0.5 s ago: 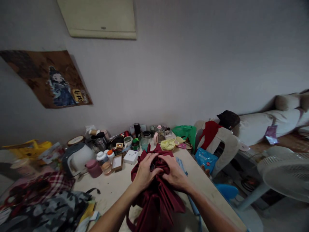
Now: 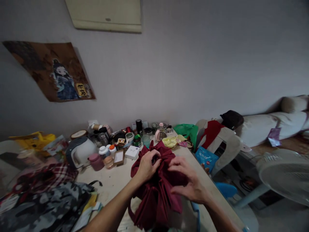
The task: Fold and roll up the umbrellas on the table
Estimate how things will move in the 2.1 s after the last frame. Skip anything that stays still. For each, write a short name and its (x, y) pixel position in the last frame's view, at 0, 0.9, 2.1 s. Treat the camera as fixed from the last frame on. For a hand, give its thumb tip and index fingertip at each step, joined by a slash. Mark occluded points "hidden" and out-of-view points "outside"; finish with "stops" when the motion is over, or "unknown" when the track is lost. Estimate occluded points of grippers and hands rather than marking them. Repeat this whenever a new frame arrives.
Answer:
left hand: (160, 159)/(160, 158) (167, 171)/(165, 167) (163, 167)/(164, 165)
right hand: (168, 189)/(167, 170) (176, 153)/(172, 148) (178, 150)/(175, 142)

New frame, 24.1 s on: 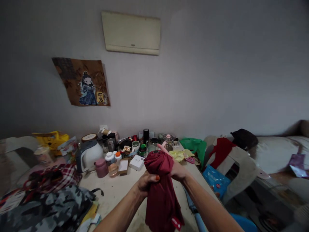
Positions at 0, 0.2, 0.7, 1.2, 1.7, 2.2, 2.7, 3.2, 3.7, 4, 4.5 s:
maroon folding umbrella: (161, 190) (163, 191) (175, 192) (183, 194) (176, 187) (173, 191) (175, 187) (176, 189) (174, 188) (171, 191) (173, 191)
left hand: (158, 179)/(163, 170) (163, 177)/(168, 171) (178, 201)/(183, 187) (185, 222)/(188, 188) (184, 208)/(180, 193) (178, 212)/(181, 210) (173, 196)/(169, 183) (168, 210)/(181, 202) (176, 209)/(177, 191) (168, 214)/(177, 202) (180, 220)/(178, 205)
right hand: (165, 178)/(157, 149) (158, 168)/(162, 141) (167, 165)/(177, 140) (183, 166)/(182, 142) (174, 160)/(184, 147) (169, 166)/(173, 160) (175, 171)/(177, 166) unknown

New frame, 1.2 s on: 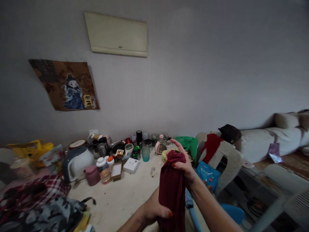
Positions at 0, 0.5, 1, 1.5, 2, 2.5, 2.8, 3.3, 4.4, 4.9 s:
maroon folding umbrella: (172, 191) (167, 184) (165, 189) (167, 185) (166, 187) (165, 186) (162, 189) (164, 189) hidden (165, 187)
left hand: (174, 217)/(178, 184) (176, 204)/(172, 190) (170, 209)/(173, 207) (164, 194)/(161, 182) (158, 208)/(172, 198) (167, 206)/(168, 189) (159, 212)/(169, 199) (171, 216)/(169, 202) unknown
right hand: (172, 163)/(171, 140) (164, 159)/(174, 145) (160, 165)/(164, 159) (165, 169)/(167, 164) unknown

